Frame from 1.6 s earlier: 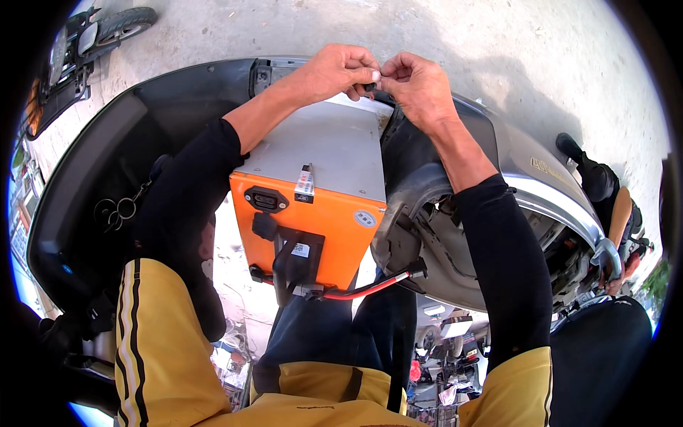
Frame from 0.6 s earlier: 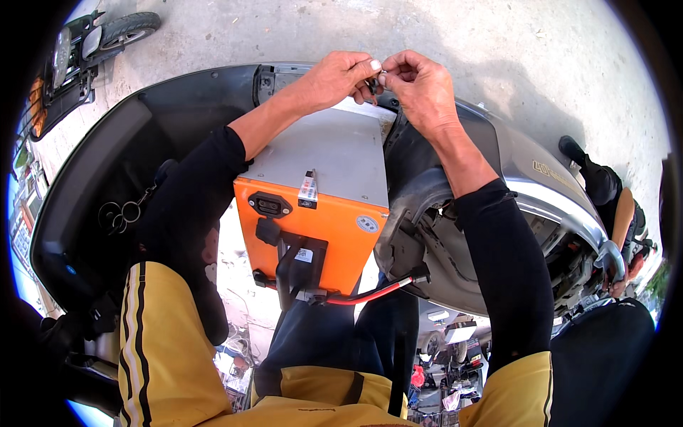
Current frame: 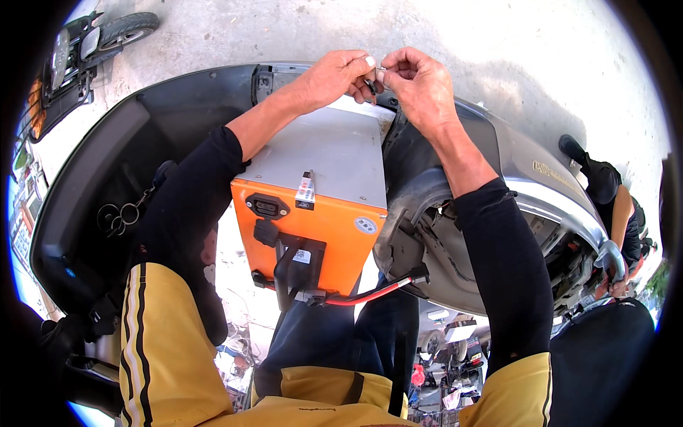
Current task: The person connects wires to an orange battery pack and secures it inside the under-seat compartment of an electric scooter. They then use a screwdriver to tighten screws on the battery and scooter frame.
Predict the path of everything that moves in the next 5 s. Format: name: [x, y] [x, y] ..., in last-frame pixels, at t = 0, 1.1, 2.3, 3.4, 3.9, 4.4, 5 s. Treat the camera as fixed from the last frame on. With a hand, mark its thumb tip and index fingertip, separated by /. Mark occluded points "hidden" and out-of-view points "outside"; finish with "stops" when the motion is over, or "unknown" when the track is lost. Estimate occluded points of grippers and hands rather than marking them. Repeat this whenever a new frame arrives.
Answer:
orange wire with black terminal end: [371, 89] [379, 91] [383, 77] [376, 96] [373, 95] [377, 91] [382, 86]
black and red cable: hidden [370, 220] hidden hidden hidden hidden [366, 259]
left hand: [375, 61]/[376, 80] [340, 37]/[345, 48] [364, 233]/[362, 226] [359, 244]/[358, 242] [343, 246]/[342, 246] [350, 233]/[351, 237] [367, 261]/[366, 256]
right hand: [382, 74]/[385, 68] [391, 64]/[387, 62] [398, 49]/[393, 53] [388, 63]/[383, 66] [385, 61]/[379, 67] [388, 55]/[387, 62] [392, 59]/[386, 63]

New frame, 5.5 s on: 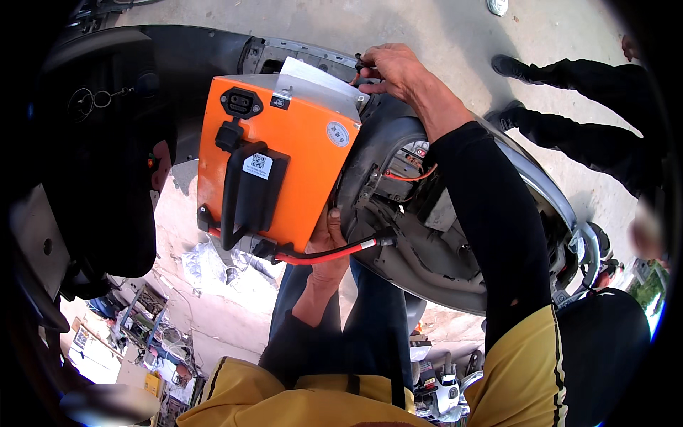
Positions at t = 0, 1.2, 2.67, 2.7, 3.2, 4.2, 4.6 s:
orange wire with black terminal end: [355, 76] [354, 75] [348, 62] [348, 63] [351, 63] [356, 68] [359, 67]
black and red cable: [335, 194] [359, 119] [357, 97] [357, 97] [360, 95] [364, 96] [359, 100]
left hand: [334, 211]/[329, 196] [355, 189]/[352, 174] [355, 50]/[348, 77] [356, 51]/[348, 76] [361, 56]/[358, 67] [356, 72]/[358, 77] [357, 74]/[357, 77]
right hand: [362, 56]/[358, 59] [355, 63]/[352, 65] [360, 57]/[361, 62] [361, 57]/[361, 63] [364, 56]/[361, 58] [366, 63]/[368, 62] [364, 71]/[366, 69]

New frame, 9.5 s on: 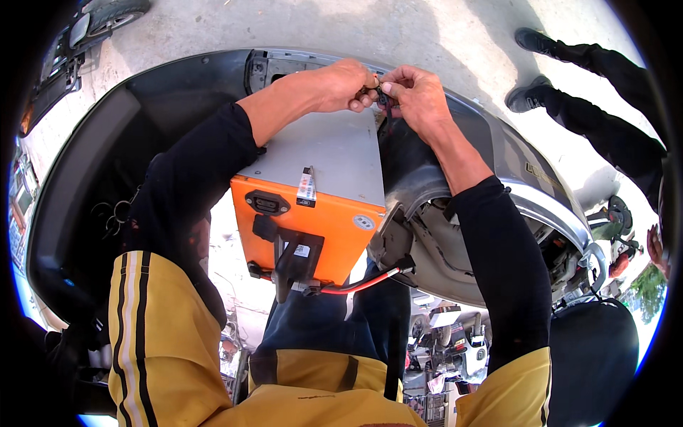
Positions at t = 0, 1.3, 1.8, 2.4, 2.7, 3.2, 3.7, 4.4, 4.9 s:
orange wire with black terminal end: [377, 83] [378, 79] [376, 83] [379, 83] [380, 79] [387, 69] [379, 67] [370, 85] [369, 83]
black and red cable: [388, 115] [386, 102] [386, 90] [386, 90] [387, 86] [393, 105] [389, 104] stops
left hand: [376, 84]/[377, 89] [379, 81]/[376, 87] [379, 74]/[377, 82] [384, 71]/[382, 83] [383, 71]/[382, 82] [381, 67]/[383, 73] [376, 63]/[377, 65] stops

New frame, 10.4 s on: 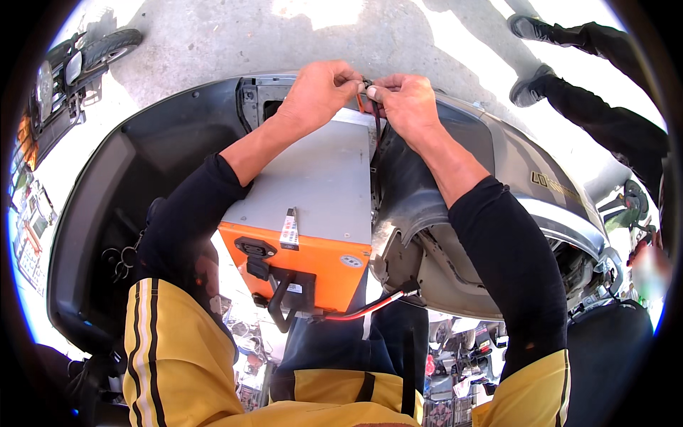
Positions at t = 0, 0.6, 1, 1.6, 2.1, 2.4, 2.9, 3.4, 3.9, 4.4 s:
orange wire with black terminal end: [360, 101] [362, 105] [360, 104] [358, 101] [361, 103] [361, 103] [362, 104] [366, 125] stops
black and red cable: [378, 125] [377, 126] [379, 129] [378, 125] [379, 126] [378, 128] [378, 129] [372, 163] [365, 198] [359, 231]
left hand: [357, 86]/[354, 82] [363, 87]/[359, 81] [358, 87]/[351, 93] [354, 86]/[353, 86] [360, 82]/[359, 87] [358, 84]/[357, 91] [358, 86]/[358, 92] [340, 92]/[341, 99] [292, 147]/[289, 128] [414, 357]/[411, 357]
right hand: [370, 89]/[373, 92] [371, 90]/[371, 98] [371, 89]/[374, 94] [371, 88]/[371, 89] [373, 82]/[370, 84] [372, 82]/[375, 87] [373, 81]/[375, 89] [395, 73]/[387, 88] [396, 95]/[384, 96] [425, 309]/[425, 284]

